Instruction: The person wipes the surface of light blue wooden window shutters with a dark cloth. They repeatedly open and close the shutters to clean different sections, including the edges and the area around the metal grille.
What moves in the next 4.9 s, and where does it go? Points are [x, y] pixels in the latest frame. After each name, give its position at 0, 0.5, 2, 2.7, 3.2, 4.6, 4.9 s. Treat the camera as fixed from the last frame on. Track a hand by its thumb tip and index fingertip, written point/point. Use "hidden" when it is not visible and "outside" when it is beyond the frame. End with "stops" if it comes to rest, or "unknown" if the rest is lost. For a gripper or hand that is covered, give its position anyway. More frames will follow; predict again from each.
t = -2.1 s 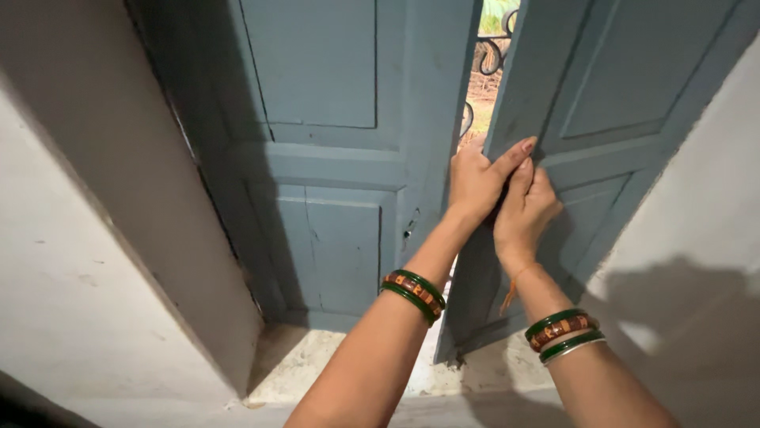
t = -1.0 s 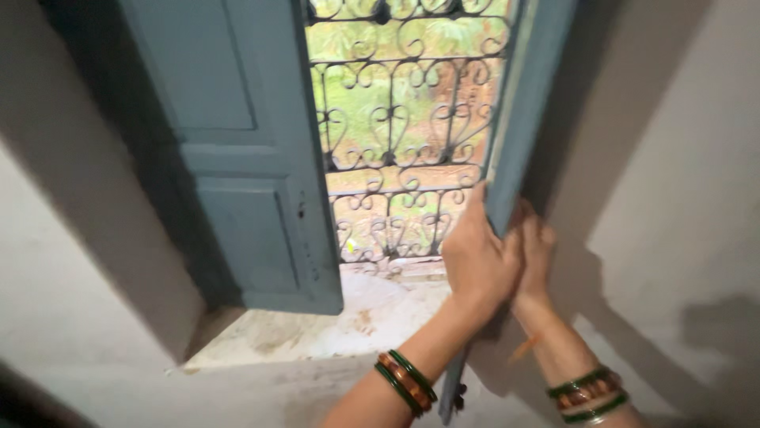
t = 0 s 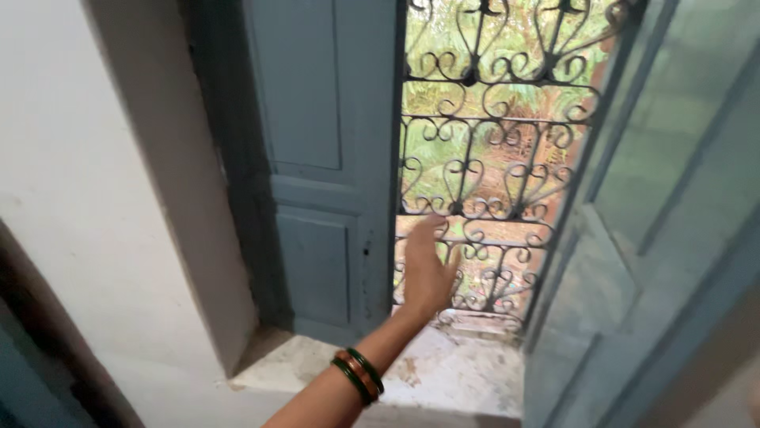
light blue wooden window shutter: [309, 166] [309, 166] [313, 151] [313, 163] [308, 170] [291, 188] [297, 188]
left hand: [461, 249]/[445, 223] [323, 164]/[313, 150] [398, 128]/[359, 94] [396, 136]/[374, 106] [395, 136]/[369, 108] [357, 156]/[305, 122] [370, 159]/[318, 125]
right hand: [753, 334]/[719, 333] [382, 173]/[390, 175] [361, 78]/[376, 76] [371, 94]/[374, 101] [359, 98]/[387, 109] [298, 108]/[322, 143] [309, 109]/[332, 143]

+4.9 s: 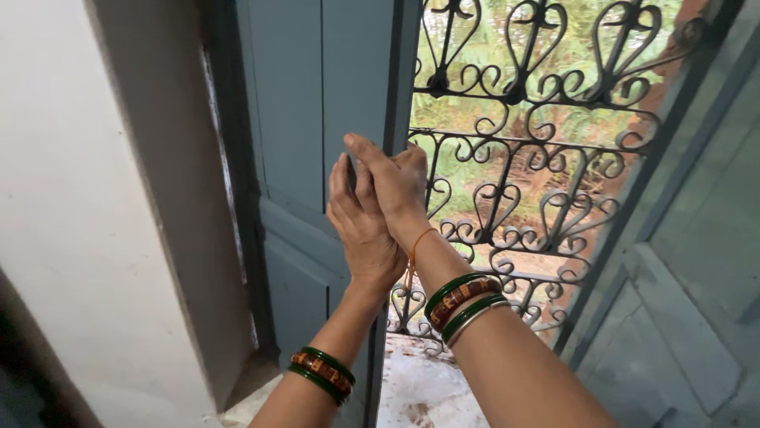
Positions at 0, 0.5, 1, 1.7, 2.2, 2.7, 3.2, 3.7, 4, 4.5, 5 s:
light blue wooden window shutter: [315, 214] [258, 239] [136, 261] outside outside outside outside outside outside [27, 261] [39, 261]
left hand: [417, 198]/[358, 157] [394, 218]/[326, 169] [285, 255]/[214, 197] [132, 272]/[75, 223] [130, 286]/[94, 247] [136, 290]/[120, 267] [133, 288]/[120, 265] [127, 291]/[115, 262] [140, 293]/[122, 259] [151, 291]/[135, 264] [163, 297]/[144, 271]
right hand: [350, 138]/[373, 178] [321, 148]/[349, 199] [210, 173]/[247, 219] [37, 199]/[90, 155] [41, 220]/[81, 155] [50, 220]/[80, 156] [53, 220]/[86, 156] [55, 226]/[83, 159] [83, 227]/[106, 167] [102, 224]/[124, 168] [113, 232]/[123, 177]

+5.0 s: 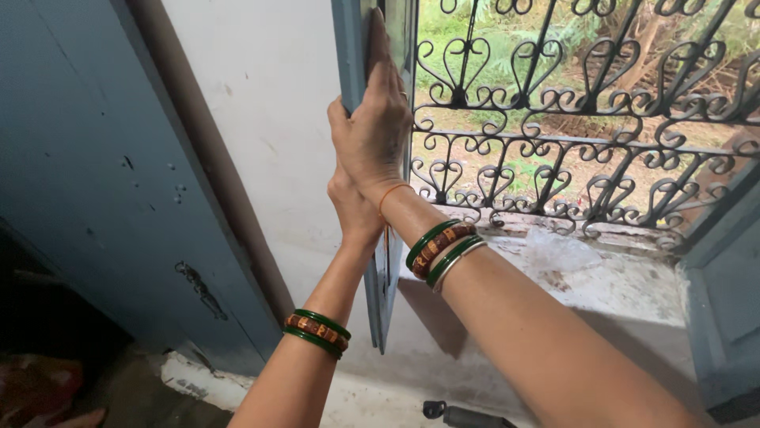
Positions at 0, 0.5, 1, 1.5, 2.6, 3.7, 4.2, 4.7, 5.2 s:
light blue wooden window shutter: [730, 285] [730, 285] [730, 285] [730, 285] outside outside outside outside outside
light blue wooden window shutter: [370, 101] [375, 103] [374, 103] [371, 89] [521, 163] stops
left hand: [390, 164]/[366, 141] [389, 163]/[369, 147] [386, 164]/[370, 153] [386, 164]/[370, 151] outside outside outside outside outside

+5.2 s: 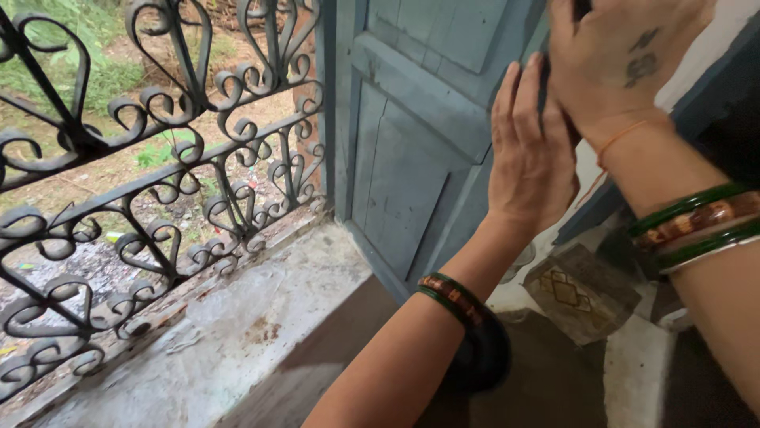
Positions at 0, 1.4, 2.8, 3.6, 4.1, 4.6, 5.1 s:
light blue wooden window shutter: [427, 83] [454, 64] [446, 50] stops
left hand: [559, 130]/[555, 79] [571, 142]/[564, 71] [323, 289]/[350, 232] [359, 322]/[388, 291] [282, 271]/[349, 191] [151, 327]/[288, 186] [194, 289]/[305, 233]
right hand: [578, 2]/[585, 18] outside [623, 278]/[534, 221] [556, 328]/[489, 290] outside/[588, 231] outside unknown

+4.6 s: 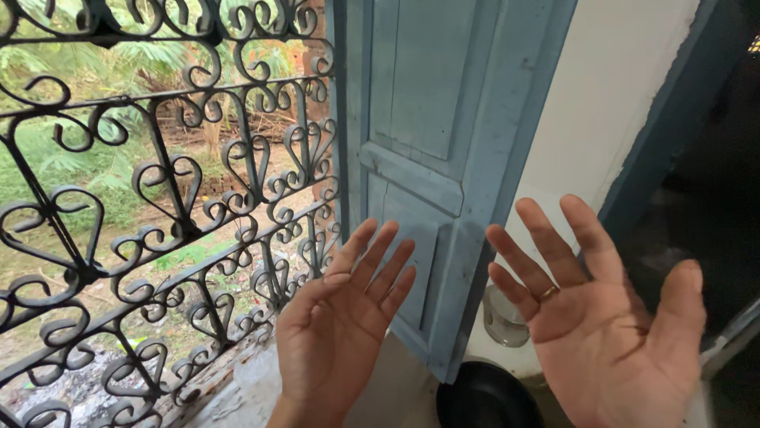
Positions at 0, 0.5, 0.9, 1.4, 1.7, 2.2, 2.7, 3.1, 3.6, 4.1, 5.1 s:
light blue wooden window shutter: [422, 155] [422, 155] [422, 155] [445, 139] [448, 142] [442, 139] [422, 151] stops
left hand: [337, 276]/[375, 222] [340, 269]/[382, 244] [420, 210]/[449, 193] [510, 178]/[509, 171] [537, 170]/[490, 147] [559, 147]/[496, 126] [390, 199]/[390, 155] [245, 258]/[277, 179] [195, 274]/[231, 190] [189, 281]/[228, 197] [199, 281]/[232, 203]
right hand: [693, 267]/[563, 201] [748, 262]/[601, 259] [659, 144]/[614, 141] [541, 121]/[509, 120] [535, 122]/[508, 122] [541, 144]/[514, 137] [545, 128]/[500, 105] [447, 141]/[382, 123] [405, 146]/[328, 135] [399, 149]/[317, 140] [404, 149]/[325, 140]

